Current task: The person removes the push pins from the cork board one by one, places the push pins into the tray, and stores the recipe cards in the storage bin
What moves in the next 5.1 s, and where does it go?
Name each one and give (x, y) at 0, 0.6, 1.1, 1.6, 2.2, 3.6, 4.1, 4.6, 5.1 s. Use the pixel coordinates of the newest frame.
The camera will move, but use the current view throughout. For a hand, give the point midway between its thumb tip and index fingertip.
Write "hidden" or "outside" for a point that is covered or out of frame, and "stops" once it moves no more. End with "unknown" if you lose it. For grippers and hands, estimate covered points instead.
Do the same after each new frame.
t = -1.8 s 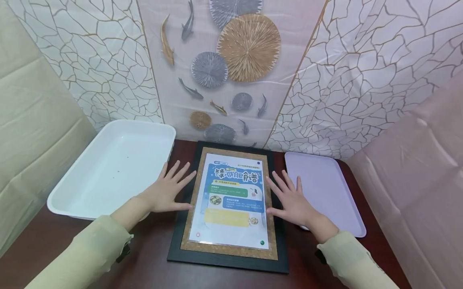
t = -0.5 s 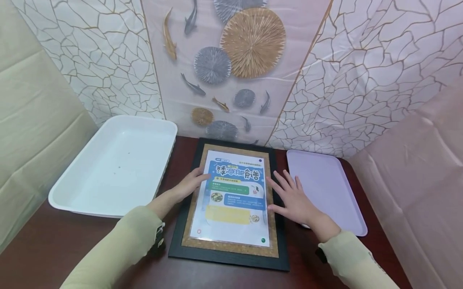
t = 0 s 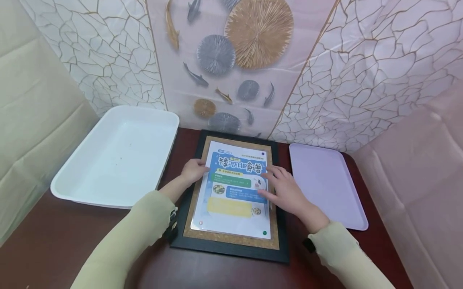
pink push pin: (201, 223) (201, 223) hidden hidden hidden (269, 177) (308, 170) (309, 180) (307, 182)
right hand: (263, 183) (220, 196) (205, 220) (205, 220) (206, 219) (274, 177) (309, 170) (316, 181) (314, 183)

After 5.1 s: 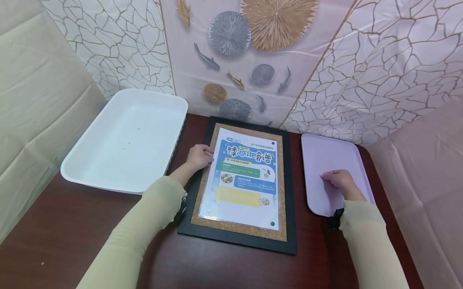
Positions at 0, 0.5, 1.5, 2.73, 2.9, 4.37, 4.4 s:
green push pin: (273, 223) (273, 223) hidden hidden hidden (328, 180) (329, 181)
right hand: (326, 177) (329, 167) (277, 222) (277, 223) (277, 224) (335, 182) (335, 183)

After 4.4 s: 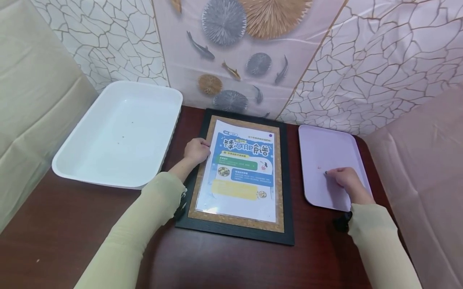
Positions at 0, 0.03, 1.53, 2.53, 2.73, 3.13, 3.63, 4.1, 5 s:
laminated recipe card: (239, 169) (239, 169) (239, 169) (239, 169) (239, 169) (239, 169) (239, 171) (240, 170) (201, 128)
dark blue push pin: (271, 135) (271, 135) hidden hidden hidden hidden (280, 139) (292, 143) (320, 152)
left hand: (214, 148) (214, 148) (213, 148) (213, 148) (213, 148) (213, 148) (214, 148) (218, 149) (170, 105)
right hand: (332, 174) (332, 175) (274, 136) (275, 138) (273, 138) (272, 139) (284, 138) (296, 143) (323, 152)

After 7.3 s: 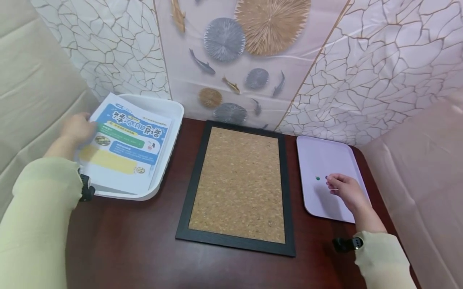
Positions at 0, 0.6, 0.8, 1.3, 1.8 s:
dark blue push pin: (326, 177) (326, 179) (326, 181) (324, 187) hidden
left hand: (99, 119) (160, 113) (178, 117) (193, 132) unknown
right hand: (329, 177) (329, 179) (328, 181) (328, 189) unknown

